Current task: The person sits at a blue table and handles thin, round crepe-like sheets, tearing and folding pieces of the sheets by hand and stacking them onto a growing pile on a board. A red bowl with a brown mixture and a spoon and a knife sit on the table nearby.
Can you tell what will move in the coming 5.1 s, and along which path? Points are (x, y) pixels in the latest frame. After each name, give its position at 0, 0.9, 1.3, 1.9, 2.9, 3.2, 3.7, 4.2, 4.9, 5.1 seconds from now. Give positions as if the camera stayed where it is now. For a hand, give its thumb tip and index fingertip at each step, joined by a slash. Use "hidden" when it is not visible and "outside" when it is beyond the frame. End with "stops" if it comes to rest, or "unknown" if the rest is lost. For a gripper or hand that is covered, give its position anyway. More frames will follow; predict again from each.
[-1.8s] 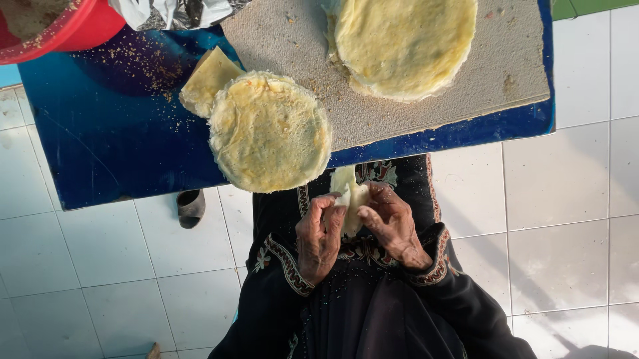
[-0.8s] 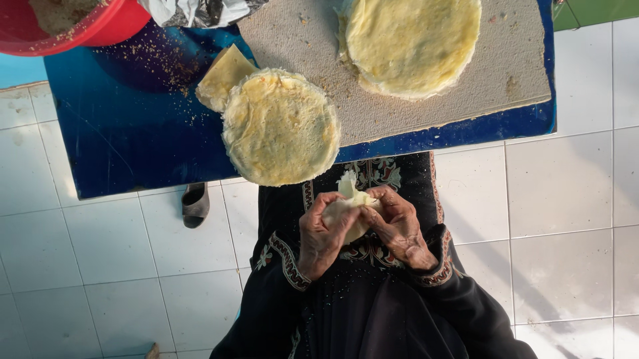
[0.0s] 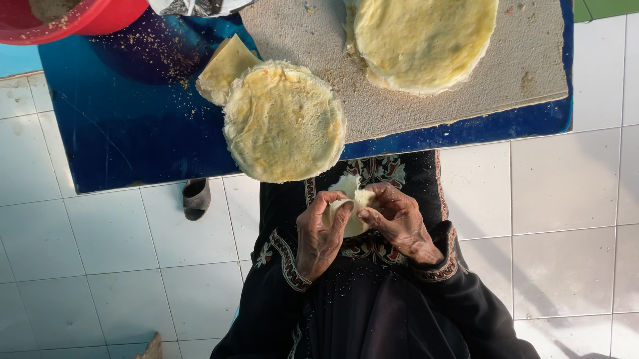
thin pale crepe sheet: (348, 205) (347, 212) (349, 210) (343, 209) (329, 212) (333, 210) (321, 210) (284, 206) (316, 193) (319, 189)
thin pale crepe sheet: hidden hidden hidden hidden (371, 208) (369, 207) (369, 207) (396, 199) (430, 240) (453, 192)
left hand: (350, 205)/(344, 199) (354, 209)/(346, 199) (347, 205)/(342, 202) (323, 197)/(328, 193) (315, 198)/(319, 194) (327, 207)/(325, 201) (301, 198)/(305, 194) (256, 187)/(260, 171) (311, 171)/(305, 156) (313, 169)/(309, 155)
right hand: (366, 210)/(362, 196) (366, 210)/(361, 198) (360, 211)/(356, 197) (375, 201)/(366, 197) (352, 217)/(353, 195) (349, 213)/(348, 199) (395, 220)/(362, 197) (400, 185)/(390, 179) (518, 277)/(450, 219) (620, 264)/(569, 184)

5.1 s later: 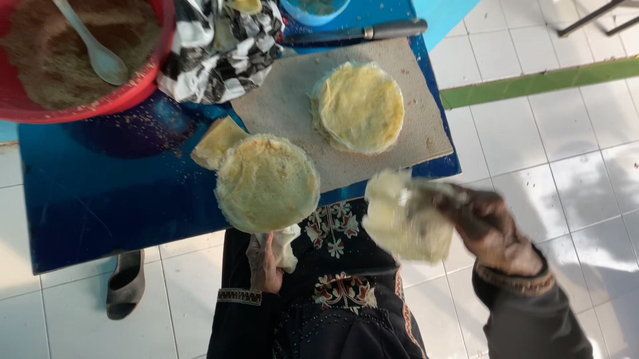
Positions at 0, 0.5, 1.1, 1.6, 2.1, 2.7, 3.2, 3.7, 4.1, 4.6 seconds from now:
thin pale crepe sheet: (285, 246) (283, 246) (282, 247) (291, 252) (323, 247) (403, 185) (357, 102) (365, 110) stops
thin pale crepe sheet: (404, 218) (355, 106) (360, 105) (360, 105) (360, 105) (360, 105) hidden hidden hidden hidden
small stack of round yellow crepe sheets: (268, 183) (268, 183) (268, 183) (268, 183) (268, 183) (268, 183) (268, 183) (268, 183) (260, 182) (292, 194)
left hand: (275, 229)/(269, 217) (274, 226)/(271, 217) (273, 227)/(272, 220) (272, 241)/(286, 240) (312, 262)/(310, 239) (329, 270)/(317, 236) (315, 264)/(306, 241) (284, 249)/(268, 229) (276, 240)/(258, 217) (307, 248)/(277, 206)
right hand: (513, 247)/(471, 203) (386, 83)/(378, 76) (393, 100)/(406, 69) (375, 258)/(365, 249) (356, 246)/(342, 242) (429, 180)/(416, 167) (360, 132)/(353, 117) (315, 216)/(288, 198) (300, 211)/(287, 195) (321, 252)/(318, 237)

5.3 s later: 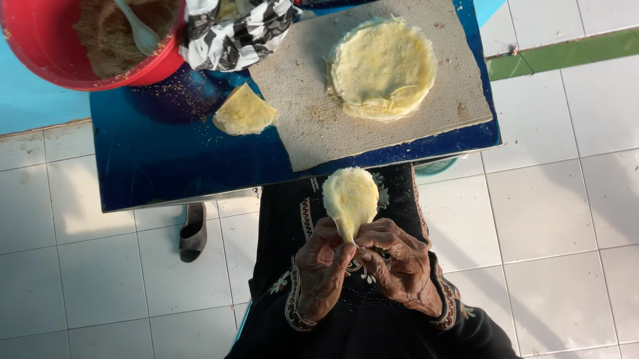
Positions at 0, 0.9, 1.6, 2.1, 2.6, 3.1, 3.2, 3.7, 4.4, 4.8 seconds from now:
small stack of round yellow crepe sheets: (350, 199) (353, 207) (353, 213) (334, 219) (315, 222) (325, 233) (329, 233) (331, 239) (327, 244) (328, 244)
thin pale crepe sheet: hidden hidden hidden (360, 229) (362, 231) (362, 223) (364, 224) (359, 237) (366, 248) (352, 246)
left hand: (350, 246)/(352, 234) (352, 238)/(346, 229) (352, 240)/(340, 229) (330, 234)/(329, 218) (301, 245)/(291, 228) (313, 256)/(313, 242) (314, 257)/(317, 244) (320, 259)/(321, 249) (333, 250)/(321, 233) (327, 249)/(326, 244)
right hand: (362, 257)/(361, 240) (368, 230)/(361, 219) (362, 233)/(357, 221) (365, 230)/(355, 216) (380, 228)/(371, 219) (369, 233)/(369, 201) (360, 239)/(364, 203) (356, 239)/(361, 228) (351, 254)/(353, 242) (347, 247)/(343, 240)

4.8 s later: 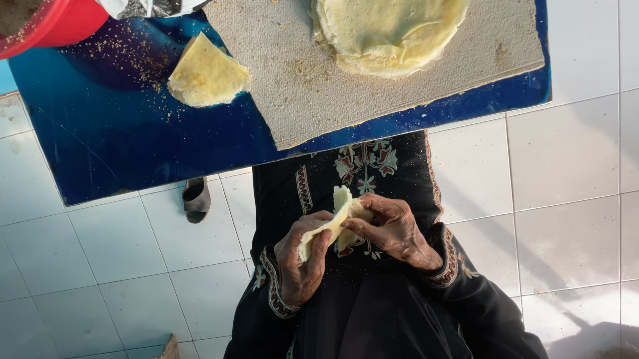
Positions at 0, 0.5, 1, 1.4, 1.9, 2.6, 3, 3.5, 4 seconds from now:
small stack of round yellow crepe sheets: (327, 224) (319, 224) (320, 225) (320, 225) (320, 227) (324, 226) (324, 225) (311, 223) (316, 215)
thin pale crepe sheet: (354, 221) (356, 217) (365, 215) (364, 211) (362, 215) (363, 213) (364, 216) (397, 196) (506, 76)
left hand: (327, 229)/(325, 223) (305, 219)/(308, 219) (302, 222)/(303, 220) (300, 220)/(301, 217) (304, 225)/(307, 220) (303, 223)/(307, 218) (306, 223)/(308, 215) (288, 219)/(292, 211) (297, 209)/(304, 206)
right hand: (349, 224)/(345, 214) (350, 222)/(344, 210) (359, 215)/(353, 206) (354, 229)/(349, 209) (348, 230)/(344, 214) (354, 229)/(354, 215) (358, 228)/(357, 213) (396, 209)/(393, 197) outside/(560, 70)

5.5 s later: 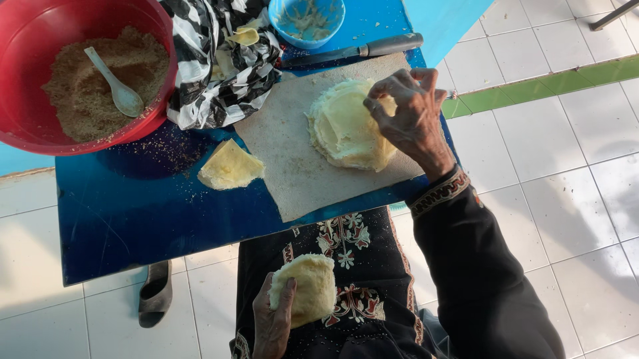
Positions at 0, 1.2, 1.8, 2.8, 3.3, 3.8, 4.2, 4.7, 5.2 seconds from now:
small stack of round yellow crepe sheets: (306, 289) (351, 266) (349, 249) (347, 253) (354, 247) (352, 246) (349, 251) (346, 256) (346, 259)
thin pale crepe sheet: (352, 123) (367, 130) stops
left hand: (289, 280)/(292, 275) (324, 260)/(333, 260) (342, 269)/(350, 261) (342, 266)/(346, 258) (355, 277)/(357, 273) (350, 276)/(344, 262) (349, 273)/(346, 265) (341, 265)/(338, 260) (343, 267)/(337, 259)
right hand: (367, 105)/(375, 98) (369, 254)/(372, 229) (361, 264)/(356, 254) (356, 274)/(355, 264) (364, 266)/(357, 260) (361, 272)/(353, 266) (365, 265)/(355, 259) (365, 266)/(357, 261) (360, 260)/(354, 252)

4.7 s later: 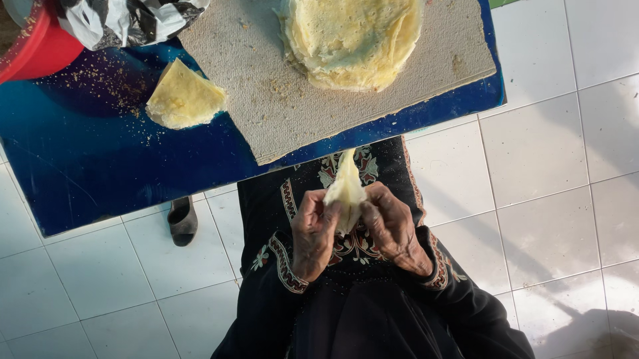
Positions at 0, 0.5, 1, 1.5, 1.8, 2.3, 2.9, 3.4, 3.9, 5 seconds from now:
small stack of round yellow crepe sheets: (346, 193) (346, 198) (346, 199) (339, 204) (338, 205) (337, 203) (323, 199) (309, 196) (307, 193) (291, 194)
thin pale crepe sheet: hidden hidden hidden hidden hidden hidden (347, 197) (348, 192) (359, 189) (506, 61)
left hand: (340, 204)/(338, 197) (342, 207)/(336, 197) (346, 210)/(343, 205) (342, 207)/(334, 198) (332, 201)/(330, 190) (328, 205)/(329, 199) (305, 199)/(308, 196) (291, 206)/(292, 197) (273, 205)/(279, 189) (262, 190)/(269, 182)
right hand: (367, 204)/(359, 198) (361, 198)/(357, 188) (356, 208)/(352, 193) (360, 203)/(351, 199) (362, 196)/(351, 190) (362, 197)/(351, 185) (360, 193)/(345, 181) (351, 211)/(346, 180) (358, 207)/(358, 171) (526, 72)/(526, 59)

